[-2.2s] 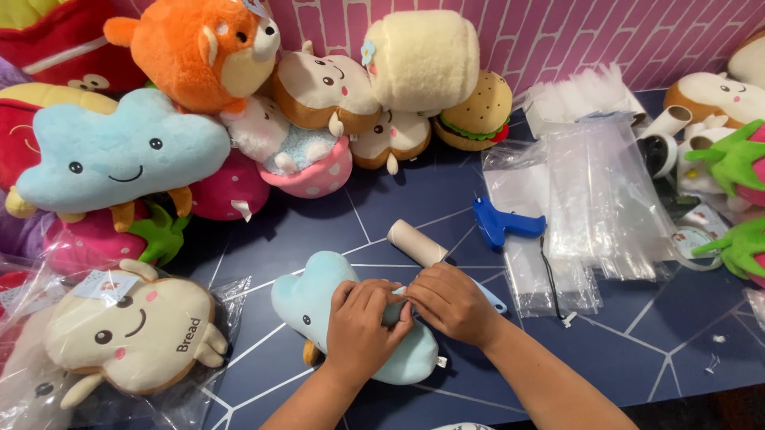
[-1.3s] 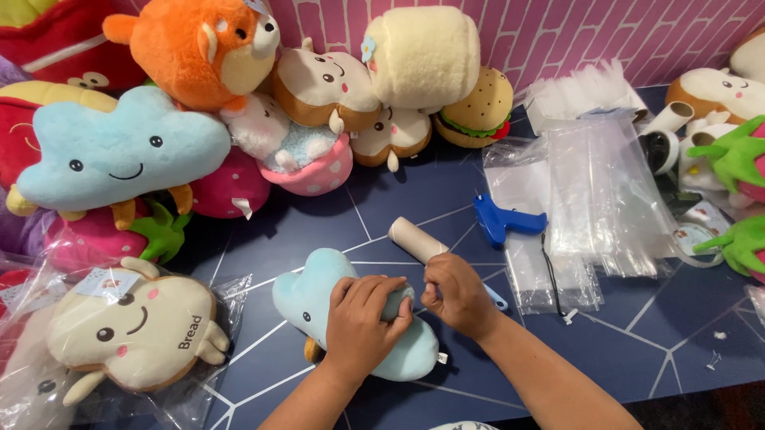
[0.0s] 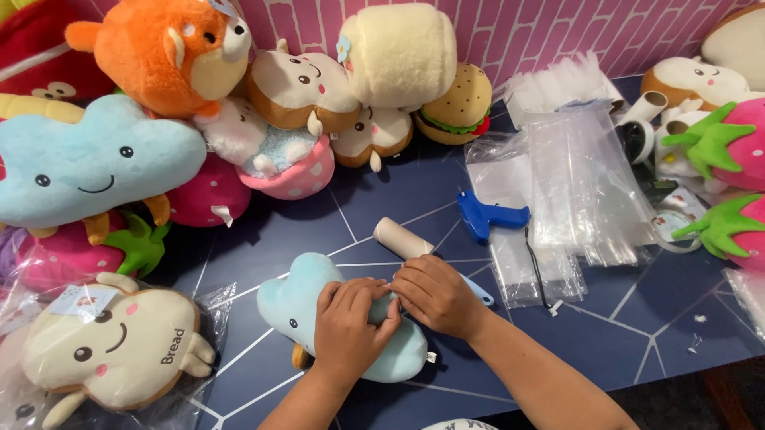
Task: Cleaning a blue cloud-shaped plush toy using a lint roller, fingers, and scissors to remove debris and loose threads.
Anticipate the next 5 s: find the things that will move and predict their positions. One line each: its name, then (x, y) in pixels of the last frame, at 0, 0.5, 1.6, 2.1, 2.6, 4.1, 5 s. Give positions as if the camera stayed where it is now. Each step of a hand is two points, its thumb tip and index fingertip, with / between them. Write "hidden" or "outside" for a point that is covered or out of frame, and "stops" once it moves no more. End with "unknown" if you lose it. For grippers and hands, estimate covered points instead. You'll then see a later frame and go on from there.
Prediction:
small blue cloud plush toy: (341, 319) (342, 319) (340, 322) (339, 322) (338, 320) (324, 321) (323, 321)
left hand: (394, 298)/(385, 294) (395, 297)/(387, 295) (393, 300)/(385, 291) (394, 304)/(383, 286) (393, 305)/(378, 288) (361, 288)/(358, 282) (348, 283)/(346, 282)
right hand: (396, 290)/(393, 284) (402, 293)/(402, 290) (399, 294)/(398, 288) (399, 295)/(395, 288) (392, 293)/(390, 287) (387, 338)/(377, 278) (588, 211)/(580, 209)

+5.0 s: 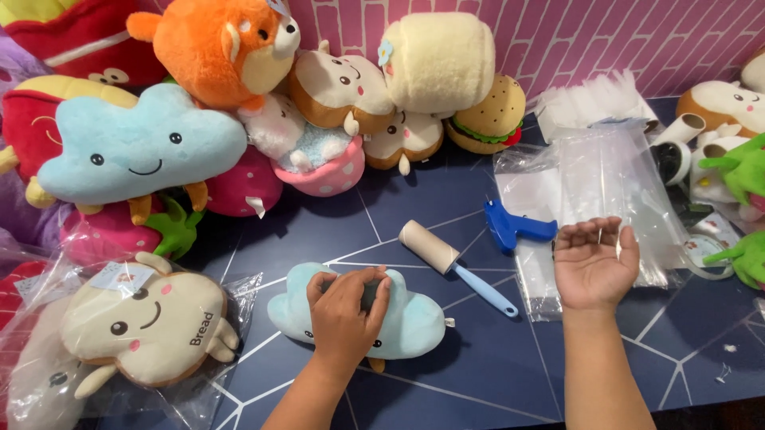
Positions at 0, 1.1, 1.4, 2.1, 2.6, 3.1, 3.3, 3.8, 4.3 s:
black-handled scissors: hidden (683, 352) (675, 335) (668, 336) (661, 353) (564, 335) (500, 319) (467, 315) (465, 312)
left hand: (383, 278)/(380, 278) (386, 274)/(384, 275) (388, 274)/(384, 274) (414, 290)/(396, 277) (420, 302)/(394, 273) (418, 296)/(412, 275) stops
right hand: (624, 226)/(616, 224) (617, 313)/(648, 301) (653, 331)/(666, 312) (668, 369)/(672, 341) (667, 383)/(673, 363) (548, 371)/(560, 322) (485, 374)/(509, 296) (490, 345)/(481, 311) (495, 343)/(480, 309)

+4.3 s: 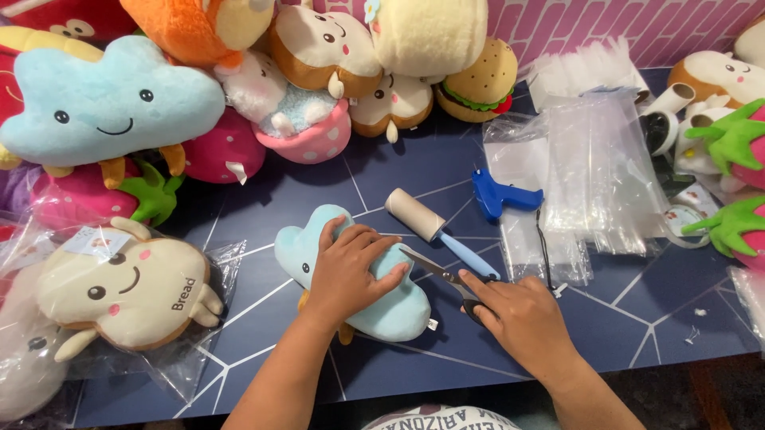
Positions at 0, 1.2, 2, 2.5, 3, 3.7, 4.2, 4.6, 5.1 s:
small blue cloud plush toy: (351, 276) (353, 275) (353, 275) (352, 275) (353, 276) (359, 275) (370, 282) (361, 272) (358, 273)
black-handled scissors: (448, 276) (450, 280) (446, 284) (470, 258) (478, 272) (482, 285) (476, 291) (467, 317) (457, 316)
left hand: (406, 262)/(398, 240) (406, 262)/(398, 241) (408, 262)/(399, 240) (409, 266)/(400, 246) (406, 265)/(403, 247) (404, 256)/(409, 254) (421, 327)/(417, 292) (414, 292)/(410, 276) (413, 288)/(407, 276)
right hand: (477, 307)/(463, 274) (475, 313)/(463, 277) (465, 312)/(456, 282) (469, 285)/(473, 255) (479, 297)/(469, 274) (487, 315)/(482, 288) (489, 324)/(479, 289) (485, 349)/(473, 310) (468, 348)/(462, 312)

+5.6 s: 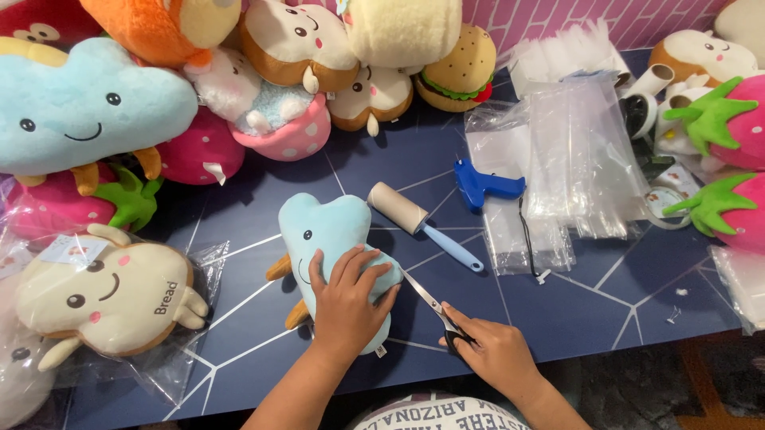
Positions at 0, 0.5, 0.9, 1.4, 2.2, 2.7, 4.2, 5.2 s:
small blue cloud plush toy: (337, 271) (337, 271) (336, 271) (336, 270) (334, 272) (332, 274) (312, 278) (302, 272)
black-handled scissors: (439, 309) (442, 305) (440, 308) (437, 308) (435, 306) (478, 261) (470, 270) (476, 270)
left hand: (394, 284)/(387, 270) (394, 284)/(388, 271) (392, 284)/(390, 269) (392, 283)/(390, 269) (391, 282)/(388, 269) (389, 284)/(385, 278) (355, 300)/(368, 273) (353, 255)/(351, 234)
right hand: (450, 340)/(444, 306) (456, 338)/(450, 303) (449, 343)/(446, 304) (450, 340)/(446, 304) (451, 337)/(444, 304) (477, 293)/(487, 261) (462, 292)/(474, 270) (477, 292)/(478, 268)

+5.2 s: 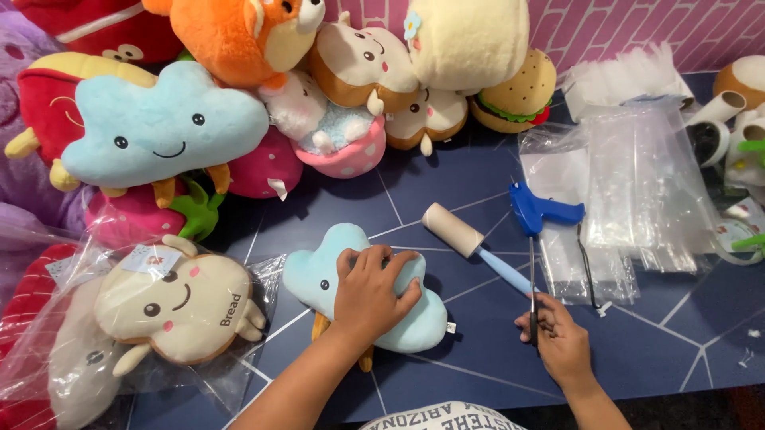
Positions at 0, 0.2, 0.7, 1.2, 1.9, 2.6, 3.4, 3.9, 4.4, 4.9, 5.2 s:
small blue cloud plush toy: (365, 291) (369, 289) (396, 282) (397, 282) (391, 291) (390, 291) (391, 288) (393, 291) (392, 291) stops
black-handled scissors: (532, 296) (547, 291) (465, 228) (463, 233) (454, 252) (454, 240) (450, 261) (444, 255) stops
left hand: (415, 278)/(413, 256) (418, 273)/(412, 251) (444, 275)/(437, 248) (447, 274)/(435, 259) (426, 276)/(421, 276) (425, 272)/(425, 272) (427, 261)/(417, 259) (431, 267)/(423, 262) (422, 273)/(418, 263) (421, 272)/(417, 265) (417, 270)/(416, 264)
right hand: (531, 319)/(532, 294) (532, 317)/(537, 290) (441, 259)/(455, 232) (442, 264)/(454, 239) (441, 284)/(438, 257) (446, 276)/(441, 249) (459, 262)/(452, 257) (433, 266)/(430, 259) (428, 266)/(424, 264) (426, 269)/(426, 266) (425, 266)/(422, 261)

